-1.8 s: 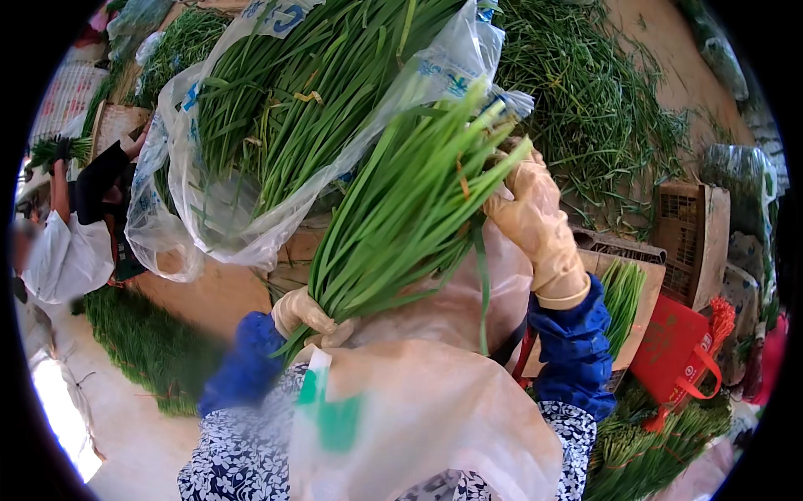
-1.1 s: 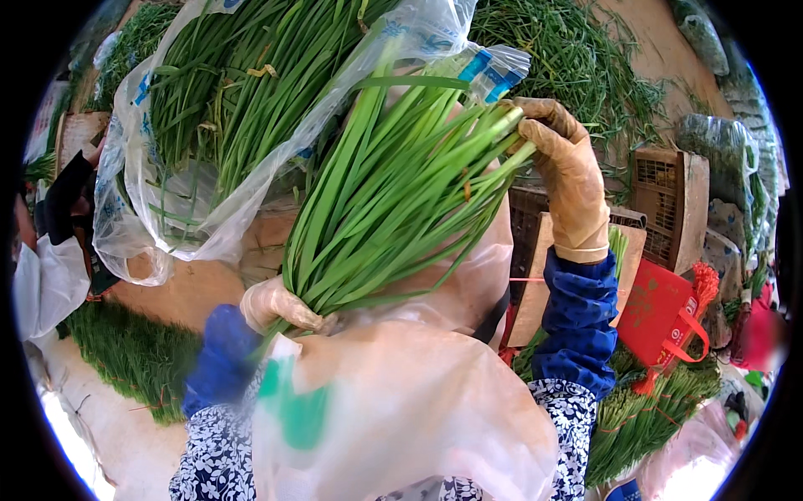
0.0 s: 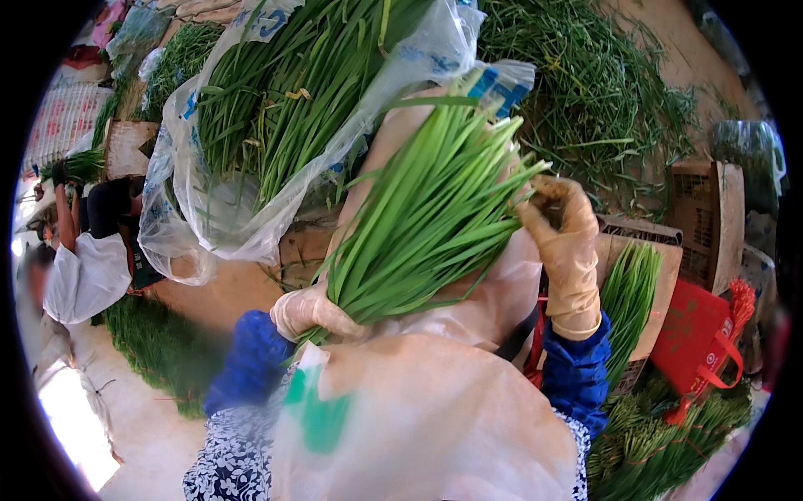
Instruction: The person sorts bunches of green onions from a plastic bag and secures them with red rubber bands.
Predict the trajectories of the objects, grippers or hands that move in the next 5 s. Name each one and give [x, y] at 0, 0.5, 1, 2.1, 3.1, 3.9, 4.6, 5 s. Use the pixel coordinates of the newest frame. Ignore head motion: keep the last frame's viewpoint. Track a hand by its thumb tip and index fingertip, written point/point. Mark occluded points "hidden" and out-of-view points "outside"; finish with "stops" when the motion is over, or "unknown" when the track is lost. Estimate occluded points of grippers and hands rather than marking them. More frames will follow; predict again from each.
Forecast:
bunch of green onions: [420, 219] [428, 217] [428, 221] [434, 234] [433, 233] [442, 241] [450, 246] [449, 249]
left hand: [368, 337]/[395, 303] [359, 343]/[392, 297] [349, 337]/[373, 307] [348, 350]/[375, 312] [347, 347]/[373, 319] [307, 289]/[365, 234] [325, 285]/[376, 238] [336, 292]/[376, 240]
right hand: [515, 215]/[532, 193] [558, 181]/[556, 181] [516, 167]/[515, 162] [545, 206]/[537, 194] [671, 174]/[665, 165] [623, 198]/[625, 176] [542, 207]/[547, 177] [653, 165]/[663, 160]

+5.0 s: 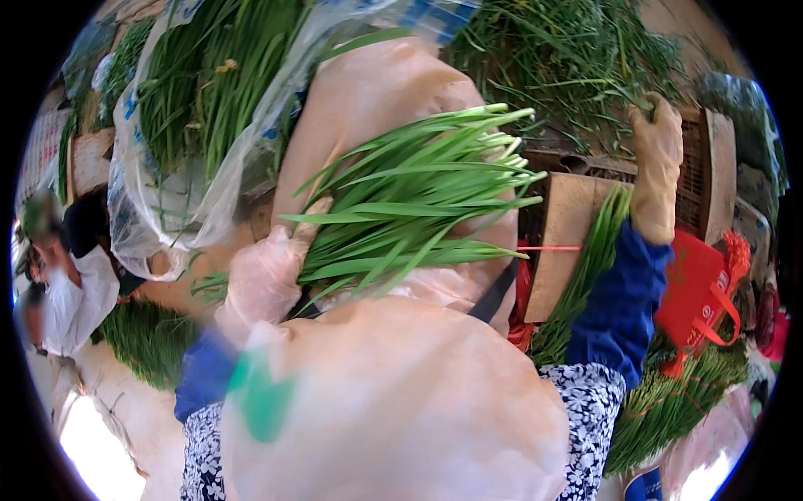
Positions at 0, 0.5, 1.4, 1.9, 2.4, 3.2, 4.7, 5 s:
bunch of green onions: [408, 200] [401, 199] [399, 203] [383, 206] [396, 210] [410, 208] [634, 116] [590, 146]
left hand: [296, 263]/[325, 203] [294, 262]/[322, 200] [279, 241]/[328, 193] [291, 236]/[338, 197] [295, 239]/[339, 206] [296, 249]/[306, 228] [520, 263]/[564, 153] [536, 118]/[515, 39]
right hand: [632, 100]/[644, 95] [531, 148]/[524, 137] [584, 187]/[594, 136] [453, 135]/[435, 114] [447, 123]/[444, 124] [549, 84]/[574, 58] [662, 126]/[593, 59] [557, 211]/[584, 155]

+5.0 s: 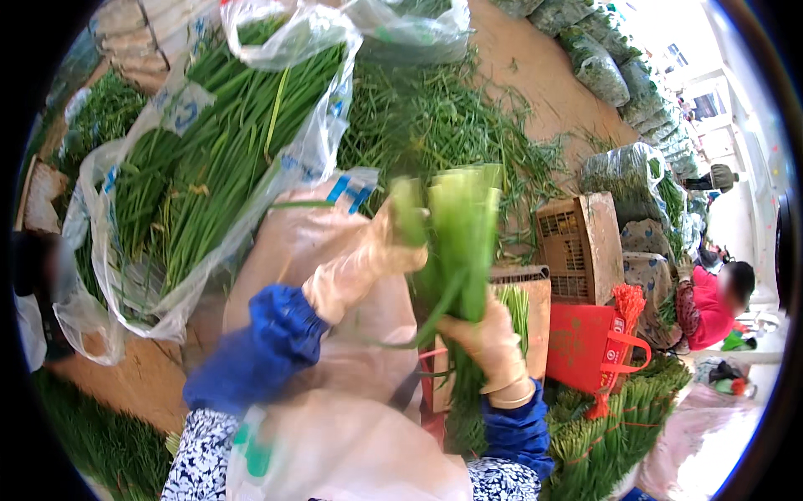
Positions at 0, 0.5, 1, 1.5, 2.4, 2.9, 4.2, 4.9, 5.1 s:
bunch of green onions: [462, 269] [404, 316] [394, 338] [376, 291] [481, 354] [459, 355] hidden hidden hidden
stack of trimmed green onions: [512, 332] [512, 332] [512, 332] [512, 332] [502, 371] [491, 378] hidden hidden hidden
left hand: [418, 259]/[410, 196] [376, 255]/[415, 200] [377, 249]/[404, 226] [405, 259]/[422, 231] [523, 314]/[534, 296] [522, 359]/[531, 333] [117, 255]/[91, 220] [96, 235]/[82, 215] [96, 240]/[84, 221]
right hand: [440, 319]/[459, 276] [407, 317]/[443, 241] [365, 258]/[425, 191] [374, 341]/[446, 284] [514, 360]/[537, 336] [507, 362]/[518, 347] [275, 258]/[247, 221] [156, 210]/[133, 206] [166, 213]/[140, 211]

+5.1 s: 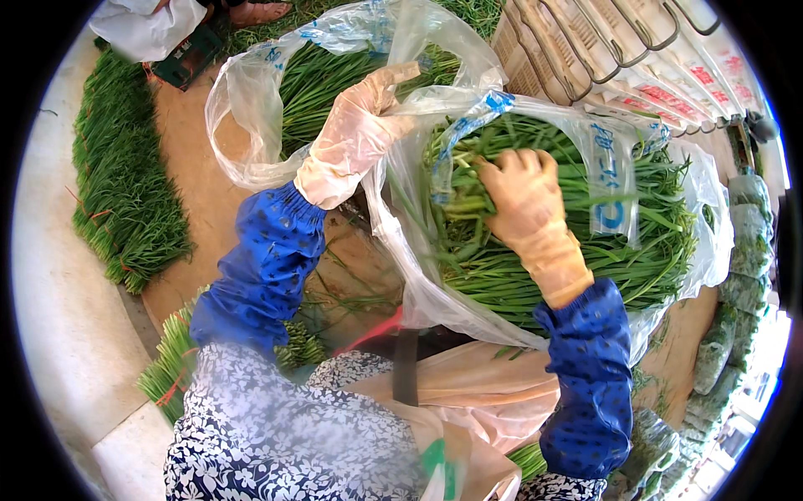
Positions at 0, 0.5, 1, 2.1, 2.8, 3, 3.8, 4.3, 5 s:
bunch of green onions: [514, 188] [557, 221] [556, 280] [634, 293] [647, 285] [669, 268] [664, 454] [565, 439] [565, 417]
left hand: [420, 123]/[417, 77] [499, 256]/[548, 171] [513, 332]/[537, 279] [594, 287]/[619, 276] [537, 307]/[569, 214] [496, 281]/[530, 226] [682, 462]/[760, 350] [560, 437]/[548, 431] [519, 458]/[533, 432]
right hand: [496, 200]/[481, 166] [545, 262]/[563, 209] [544, 305]/[533, 272] [653, 314]/[664, 247] [652, 287]/[696, 261] [726, 326]/[736, 305] outside [630, 443]/[641, 411] [525, 437]/[575, 428]

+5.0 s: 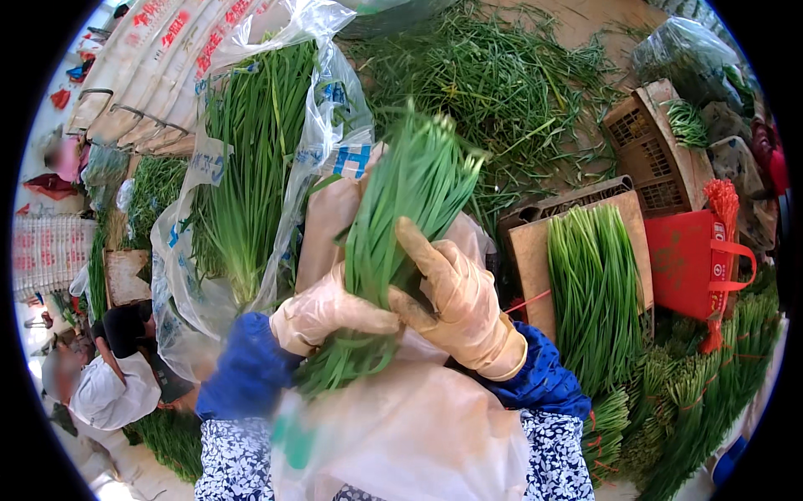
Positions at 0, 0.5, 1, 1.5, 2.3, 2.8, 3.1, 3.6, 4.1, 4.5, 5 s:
bunch of green onions: [395, 232] [380, 252] [376, 279] [385, 275] [376, 266] [367, 275] [367, 275] [360, 277] [355, 285] [368, 291] [357, 292]
left hand: [394, 321]/[414, 276] [348, 357]/[364, 334] [321, 383]/[340, 350] [299, 372]/[311, 330] [305, 386]/[307, 329] [305, 381]/[317, 345] [300, 388]/[314, 358] [301, 394]/[318, 367] stops
right hand: [395, 294]/[403, 225] [444, 223]/[478, 163] [483, 138]/[501, 126] [440, 159]/[434, 162] [429, 155]/[419, 149] [522, 154]/[525, 134] [436, 210]/[439, 195] [419, 228]/[413, 181] [396, 215]/[392, 198] [479, 136]/[484, 107] [441, 177]/[439, 165]

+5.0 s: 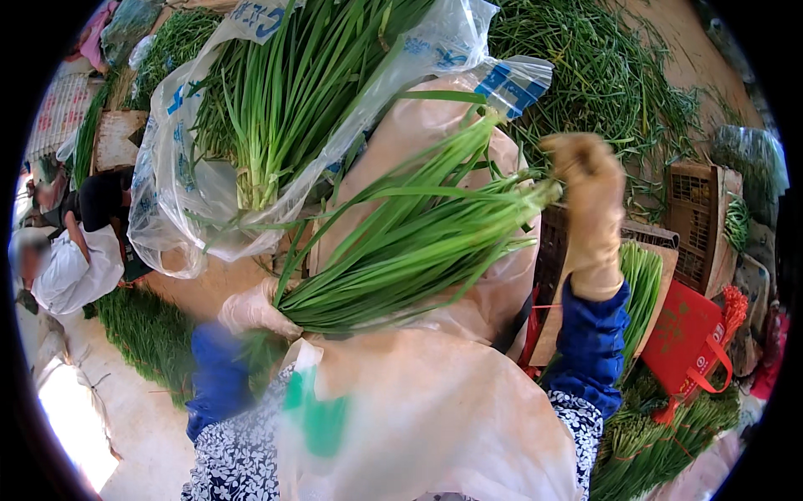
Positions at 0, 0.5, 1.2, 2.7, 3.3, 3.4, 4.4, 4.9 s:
bunch of green onions: [414, 238] [410, 244] [420, 245] [402, 227] [396, 222] [398, 218] [394, 229] [393, 238]
left hand: [294, 339]/[323, 303] [296, 337]/[322, 303] [281, 340]/[305, 309] [284, 325]/[309, 303] [290, 324]/[312, 301] stops
right hand: [561, 154]/[562, 140] [562, 177]/[559, 158] [522, 170]/[502, 166] [513, 181]/[490, 151] [497, 224]/[502, 196] [485, 214]/[492, 187] [524, 150]/[524, 143] [480, 174]/[471, 138]

